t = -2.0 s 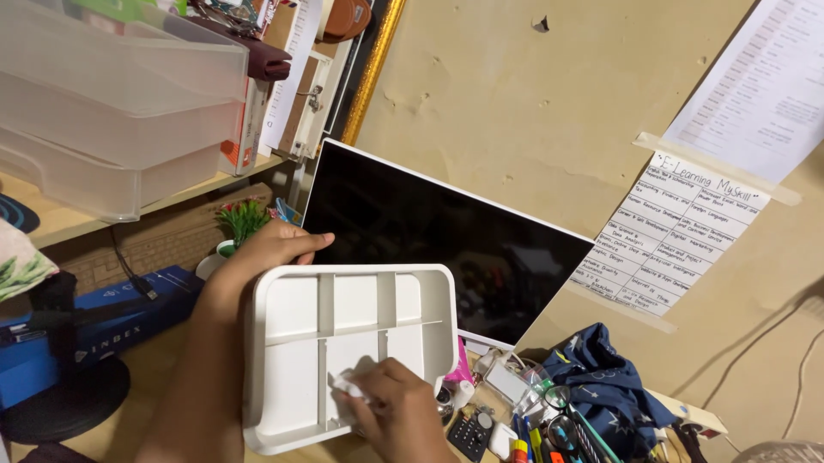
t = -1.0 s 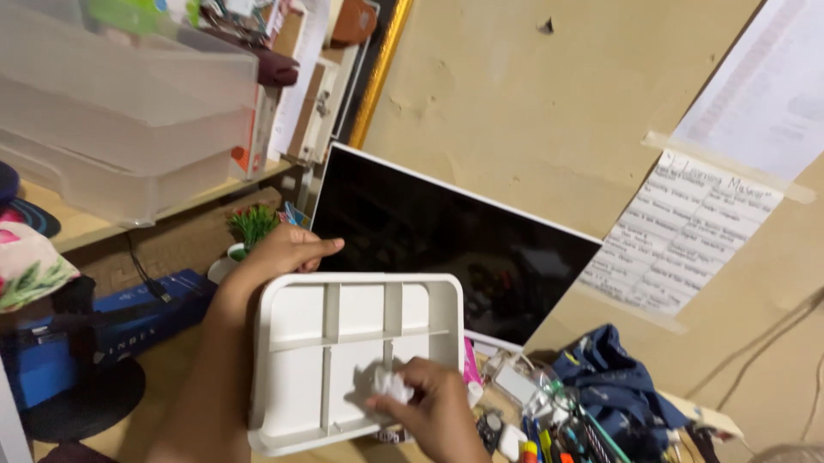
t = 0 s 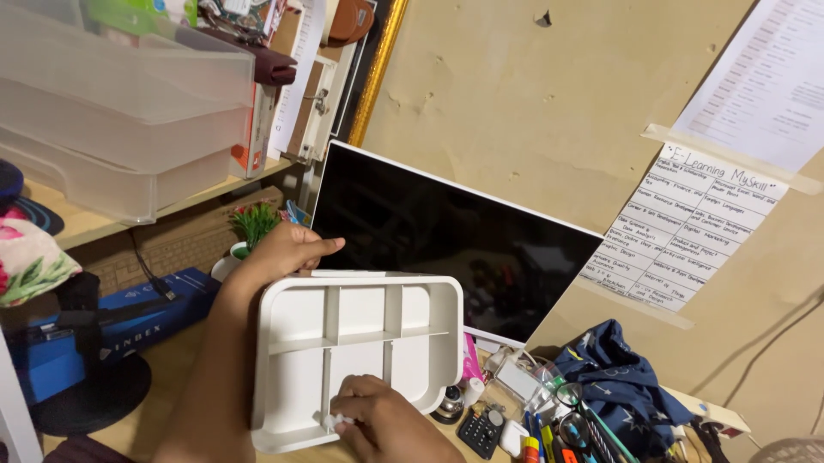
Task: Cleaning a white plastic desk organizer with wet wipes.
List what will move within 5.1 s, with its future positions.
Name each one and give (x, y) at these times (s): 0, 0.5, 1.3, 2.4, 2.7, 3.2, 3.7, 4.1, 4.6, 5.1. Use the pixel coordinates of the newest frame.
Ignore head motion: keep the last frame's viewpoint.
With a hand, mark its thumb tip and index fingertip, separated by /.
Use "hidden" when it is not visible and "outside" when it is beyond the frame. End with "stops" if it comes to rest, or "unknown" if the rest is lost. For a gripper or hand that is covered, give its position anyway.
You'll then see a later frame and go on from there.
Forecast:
crumpled white wet wipe: (337, 422) (339, 406) (341, 428) (370, 371) (356, 415) (341, 427) (357, 413) (366, 414) (352, 366) hidden
left hand: (340, 245)/(307, 266) (340, 241)/(306, 262) (338, 246)/(303, 263) (340, 241)/(305, 259) (343, 242)/(308, 261) (344, 245)/(309, 264) (346, 244)/(313, 263) (346, 243)/(309, 262) (283, 243)/(293, 271) (313, 233)/(308, 267)
right hand: (342, 428)/(333, 418) (343, 423)/(341, 414) (351, 428)/(342, 419) (390, 385)/(377, 369) (366, 412)/(355, 413) (349, 420)/(342, 416) (370, 424)/(361, 418) (382, 418)/(364, 411) (370, 382)/(359, 367) (292, 391)/(277, 362)

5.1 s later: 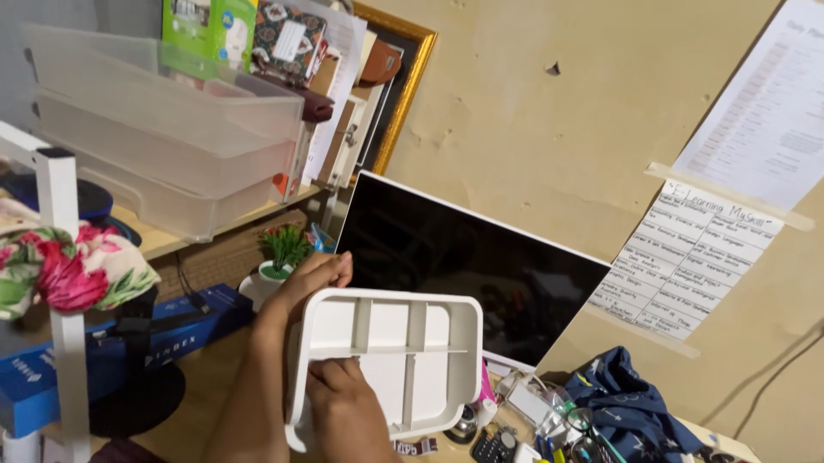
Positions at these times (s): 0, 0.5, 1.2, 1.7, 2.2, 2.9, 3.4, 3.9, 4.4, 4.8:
crumpled white wet wipe: hidden hidden (339, 366) (338, 423) (305, 435) (304, 437) (327, 405) (349, 372) hidden hidden
left hand: (344, 255)/(337, 287) (355, 256)/(336, 287) (361, 264)/(343, 289) (361, 258)/(338, 279) (361, 261)/(343, 283) (365, 265)/(342, 284) (363, 268)/(343, 286) (359, 261)/(341, 282) (370, 233)/(368, 267) (365, 267)/(343, 287)
right hand: (320, 401)/(308, 374) (323, 397)/(310, 372) (357, 388)/(342, 359) (350, 422)/(341, 418) (318, 436)/(307, 433) (316, 439)/(306, 436) (337, 422)/(326, 414) (354, 389)/(343, 385) (326, 335)/(313, 315) (338, 400)/(318, 368)

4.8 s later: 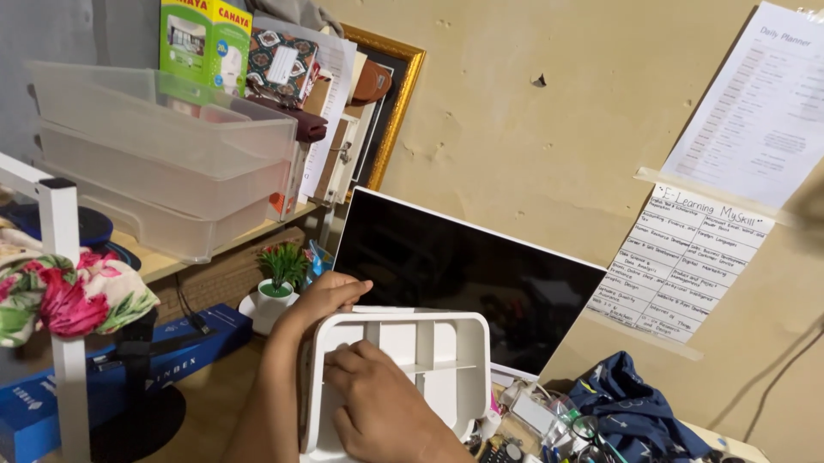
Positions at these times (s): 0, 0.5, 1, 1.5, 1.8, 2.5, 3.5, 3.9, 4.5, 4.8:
white plastic desk organizer: (397, 385) (398, 386) (397, 391) (399, 387) (401, 390) (398, 382) (366, 385) (338, 373) (313, 378) (323, 376)
crumpled white wet wipe: hidden hidden (351, 335) (355, 342) (358, 347) (365, 358) (407, 411) (384, 414) hidden hidden
left hand: (368, 285)/(347, 306) (369, 288)/(347, 311) (370, 289)/(350, 312) (371, 290)/(345, 312) (371, 290)/(351, 316) (375, 301)/(344, 321) (371, 338)/(338, 357) (348, 348)/(313, 364) (364, 380)/(327, 392) (352, 377)/(316, 391)
right hand: (345, 417)/(325, 387) (332, 422)/(337, 353) (361, 404)/(355, 337) (362, 383)/(371, 343) (361, 382)/(370, 355) (378, 373)/(367, 359) (433, 412)/(404, 410) (396, 420)/(380, 405) (352, 460)/(355, 460) (339, 459)/(336, 456)

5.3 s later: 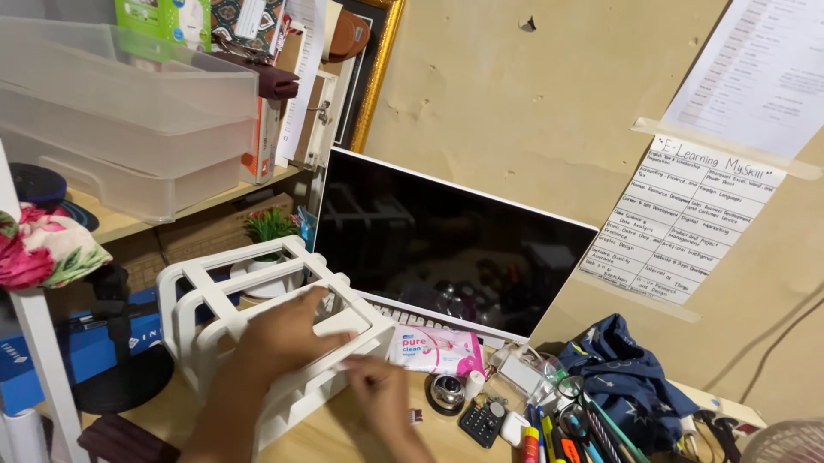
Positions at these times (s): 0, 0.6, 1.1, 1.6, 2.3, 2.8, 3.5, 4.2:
white plastic desk organizer: (276, 334) (283, 322) (284, 324) (285, 321) (292, 333) (287, 327) (279, 324) (279, 327)
left hand: (351, 337)/(321, 285) (350, 365)/(328, 331) (354, 368)/(329, 328) (356, 363)/(331, 332) (361, 352)/(336, 331) (360, 350)/(335, 328) (361, 367)/(333, 340) (353, 369)/(329, 327)
right hand: (349, 374)/(341, 366) (340, 396)/(332, 376) (351, 397)/(352, 390) (363, 398)/(357, 379) (338, 367)/(324, 373) (345, 377)/(349, 379) (371, 367)/(371, 365) (378, 411)/(381, 368)

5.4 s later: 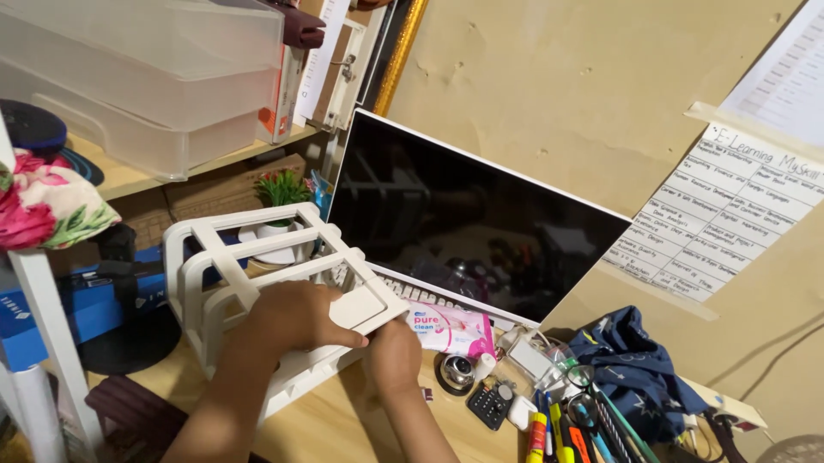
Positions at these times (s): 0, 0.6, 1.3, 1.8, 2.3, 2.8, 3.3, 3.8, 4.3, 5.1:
crumpled white wet wipe: hidden hidden (382, 345) (385, 345) (388, 346) (391, 347) (372, 359) (351, 373) hidden hidden
right hand: (368, 329)/(370, 327) (366, 339)/(363, 342) (377, 344)/(383, 344) (339, 356)/(352, 362) (357, 356)/(362, 367) (397, 357)/(394, 350) (336, 381)/(325, 369) (356, 383)/(344, 375) (309, 395)/(302, 392) (278, 425)/(284, 413)

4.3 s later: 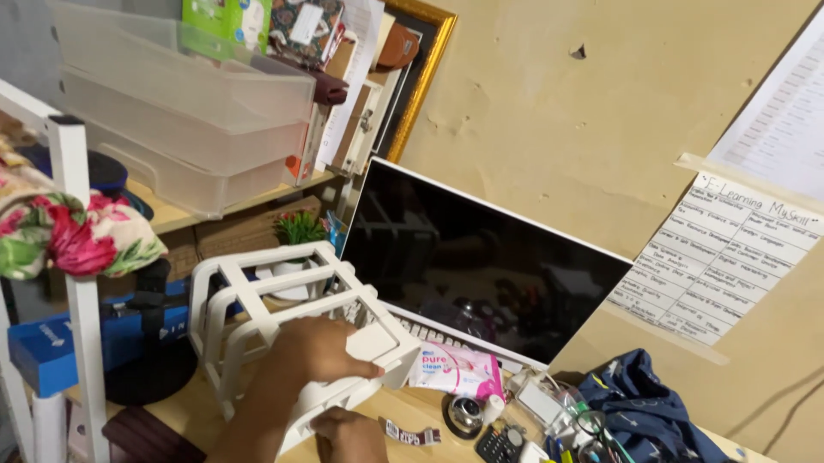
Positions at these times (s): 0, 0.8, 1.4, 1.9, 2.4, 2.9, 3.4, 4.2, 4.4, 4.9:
crumpled white wet wipe: hidden hidden outside (366, 395) hidden hidden hidden (376, 401) hidden hidden
right hand: (321, 430)/(315, 427) (290, 461)/(295, 449) outside (365, 408)/(367, 401) (365, 403)/(370, 401) (358, 409)/(356, 405) (349, 426)/(350, 407) (380, 411)/(378, 414) (350, 416)/(354, 419) (384, 409)/(389, 390)

